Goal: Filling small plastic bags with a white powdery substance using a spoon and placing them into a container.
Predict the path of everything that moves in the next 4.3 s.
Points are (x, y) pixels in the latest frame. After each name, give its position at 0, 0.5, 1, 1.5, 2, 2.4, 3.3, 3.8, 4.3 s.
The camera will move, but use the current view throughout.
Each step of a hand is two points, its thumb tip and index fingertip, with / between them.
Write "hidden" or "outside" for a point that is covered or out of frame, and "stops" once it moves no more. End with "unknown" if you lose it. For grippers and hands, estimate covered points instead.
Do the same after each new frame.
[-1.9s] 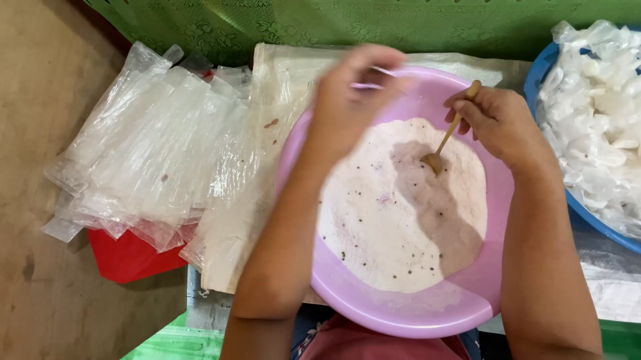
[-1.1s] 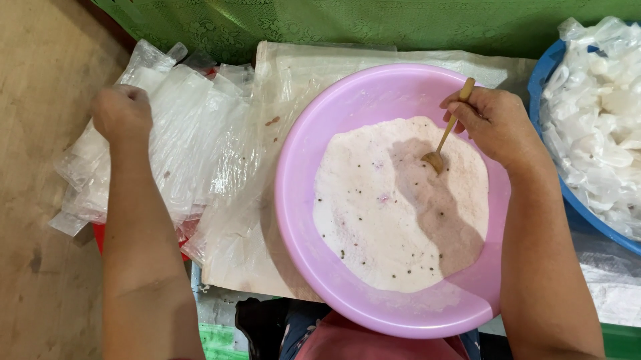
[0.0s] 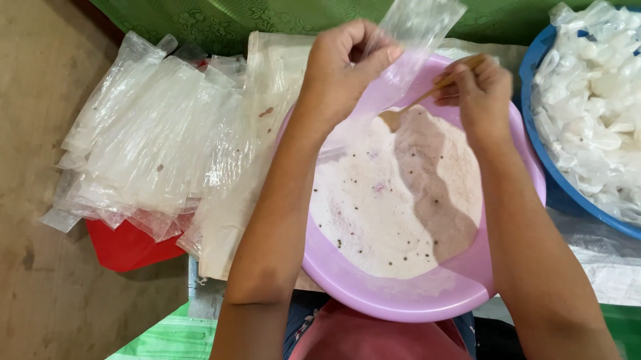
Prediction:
long gold spoon: (429, 93) (461, 76) (527, 49) (497, 61) (438, 130) (389, 171) (503, 55) (474, 119) (474, 119)
small clear plastic bag: (391, 70) (375, 103) (388, 113) (385, 125) (359, 96) (365, 105) (376, 102) (389, 103) (506, 33)
left hand: (399, 50)/(381, 58) (392, 105)/(379, 82) (405, 133)/(404, 104) (410, 130)/(417, 99) (380, 84)/(378, 62) (385, 105)/(388, 75) (393, 96)/(396, 63) (405, 101)/(409, 69) (382, 141)/(384, 111)
right hand: (457, 69)/(450, 74) (500, 49)/(492, 52) (634, 26)/(626, 19) (612, 18)/(580, 21) (463, 80)/(452, 93) (393, 130)/(389, 138) outside/(553, 18) (468, 67)/(469, 28) (555, 40)/(556, 18)

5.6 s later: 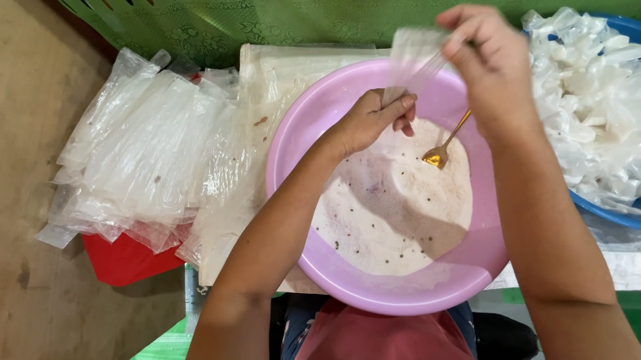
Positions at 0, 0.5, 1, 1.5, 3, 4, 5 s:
small clear plastic bag: (411, 68) (417, 56) (452, 86) (358, 93) (371, 91) (398, 80) hidden
left hand: (413, 98)/(410, 120) (398, 89)/(397, 106) (424, 104)/(408, 123) (358, 63)/(354, 59) (367, 94)/(382, 82) (398, 102)/(395, 79) (401, 103)/(387, 64)
right hand: (445, 50)/(451, 51) (369, 91)/(377, 68) (527, 19)/(493, 52) (382, 130)/(382, 130) (387, 100)/(389, 47) (411, 80)/(422, 40) (485, 71)/(496, 54)

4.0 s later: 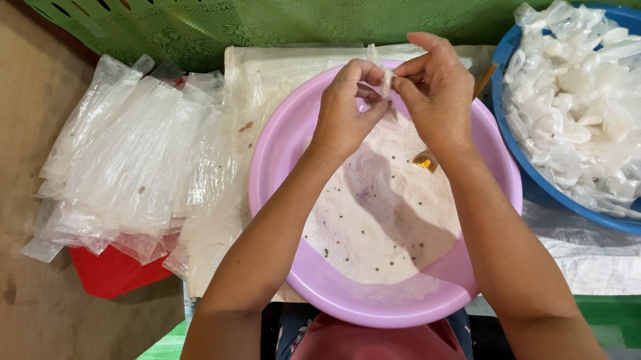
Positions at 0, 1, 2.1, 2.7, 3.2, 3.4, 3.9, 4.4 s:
long gold spoon: (459, 116) (459, 116) (424, 122) (427, 121) (425, 119) (425, 121) (427, 119) (401, 119)
small clear plastic bag: hidden hidden hidden hidden hidden hidden (173, 104) (324, 87)
left hand: (386, 104)/(381, 81) (390, 104)/(374, 64) (143, 100)/(149, 95) (196, 116)/(177, 113) (158, 103)/(158, 105) (196, 113)/(177, 112) (167, 95)/(162, 90) (333, 9)/outside
right hand: (398, 82)/(408, 40) (478, 69)/(489, 50) (447, 77)/(435, 87) (445, 78)/(436, 86) (444, 78)/(436, 88) (444, 78)/(437, 89) (443, 78)/(435, 89) (431, 71)/(425, 79)

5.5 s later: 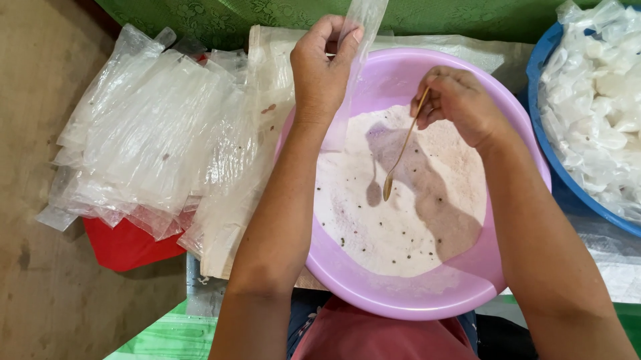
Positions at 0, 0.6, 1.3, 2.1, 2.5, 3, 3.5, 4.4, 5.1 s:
long gold spoon: (407, 140) (397, 139) (464, 89) (550, 68) (545, 68) (541, 68) (500, 64) (443, 128) (512, 30)
small clear plastic bag: (351, 65) (352, 67) (367, 103) (379, 130) (379, 133) (379, 136) (380, 133) (363, 127) (377, 137)
left hand: (359, 30)/(359, 34) (362, 35)/(363, 35) (392, 87)/(392, 74) (408, 123)/(416, 95) (409, 129)/(418, 99) (413, 134)/(418, 102) (417, 131)/(416, 117) (393, 114)/(401, 107) (403, 144)/(425, 126)
right hand: (429, 82)/(418, 98) (421, 82)/(414, 98) (532, 31)/(517, 40) outside outside outside outside/(590, 15) (488, 72)/(474, 85) outside

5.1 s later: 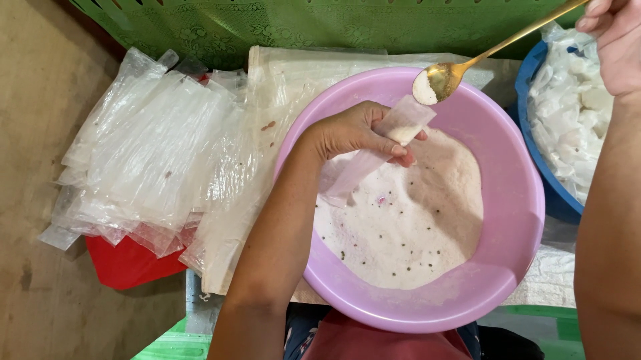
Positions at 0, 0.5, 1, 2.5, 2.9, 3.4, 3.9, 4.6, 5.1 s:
long gold spoon: (503, 45) hidden hidden (420, 170) stops
small clear plastic bag: (379, 148) (385, 145) (379, 136) (409, 130) (438, 79) (492, 53) (460, 92) (385, 106) (396, 110)
left hand: (404, 154)/(424, 137) (403, 148)/(424, 138) (407, 121)/(422, 107) (425, 127)/(436, 111) (425, 121)/(412, 115) (421, 109)/(427, 125) (407, 133)/(405, 152) (393, 77)/(391, 75) (406, 103)/(409, 95)

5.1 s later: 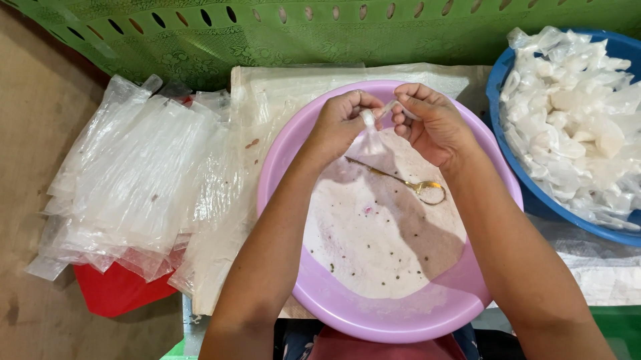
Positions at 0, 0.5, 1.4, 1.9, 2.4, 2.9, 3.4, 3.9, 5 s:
long gold spoon: (395, 178) (395, 178) (395, 178) (395, 178) (395, 178) (388, 171) (407, 142) (433, 141) (460, 126)
small clear plastic bag: (371, 120) (364, 112) (376, 105) (396, 114) hidden hidden hidden hidden hidden
small clear plastic bag: hidden hidden hidden hidden hidden hidden hidden (155, 139) (360, 138)
left hand: (379, 113)/(382, 105) (369, 109)/(375, 100) (376, 94)/(379, 103) (391, 127)/(389, 117) (389, 135)/(382, 109) (295, 89)/(296, 71) (177, 131)/(161, 127) (162, 121)/(151, 113) (374, 128)/(366, 95)
right hand: (399, 97)/(395, 92) (369, 124)/(371, 91) (392, 108)/(392, 71) (419, 88)/(427, 58) unknown

